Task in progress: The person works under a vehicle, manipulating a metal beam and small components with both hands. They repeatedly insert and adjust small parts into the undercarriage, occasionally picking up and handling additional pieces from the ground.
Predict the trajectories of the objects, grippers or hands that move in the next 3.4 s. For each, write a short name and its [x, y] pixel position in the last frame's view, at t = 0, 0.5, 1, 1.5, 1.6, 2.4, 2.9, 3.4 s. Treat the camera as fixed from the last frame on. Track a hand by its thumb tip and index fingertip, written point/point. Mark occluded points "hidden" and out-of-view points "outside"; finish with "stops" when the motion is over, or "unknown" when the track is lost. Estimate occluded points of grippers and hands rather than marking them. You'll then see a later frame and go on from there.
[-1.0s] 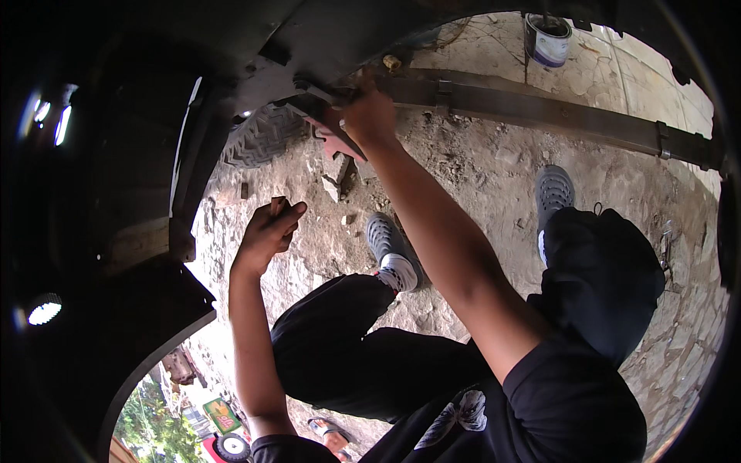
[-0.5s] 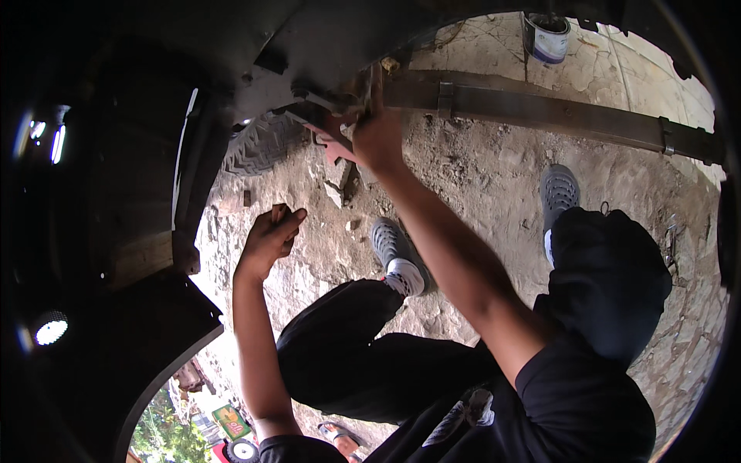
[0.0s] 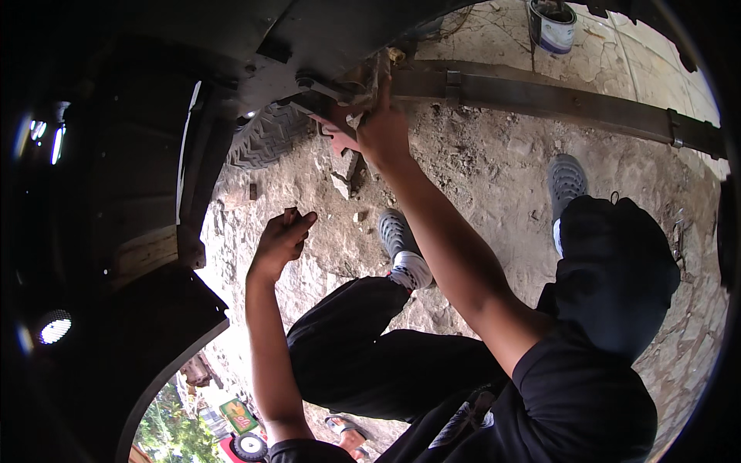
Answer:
narrow wooden-handled wire brush: [381, 72] [372, 75] [375, 74] [375, 69] [373, 72] [372, 96] [370, 95] [372, 88]
small dark metal part: [291, 216] [296, 215] [300, 208] [301, 208] [300, 209] [300, 210] [311, 209] [331, 174]
left hand: [312, 219]/[291, 231] [319, 214]/[299, 228] [324, 210]/[303, 225] [325, 210]/[303, 223] [322, 210]/[301, 224] [329, 213]/[302, 223] [318, 185]/[315, 200] [326, 156]/[339, 168]
right hand: [356, 116]/[382, 80] [360, 105]/[383, 65] [352, 112]/[381, 71] [359, 100]/[383, 57] [361, 107]/[381, 62] [364, 148]/[387, 99] [347, 142]/[384, 100] [361, 136]/[385, 88]

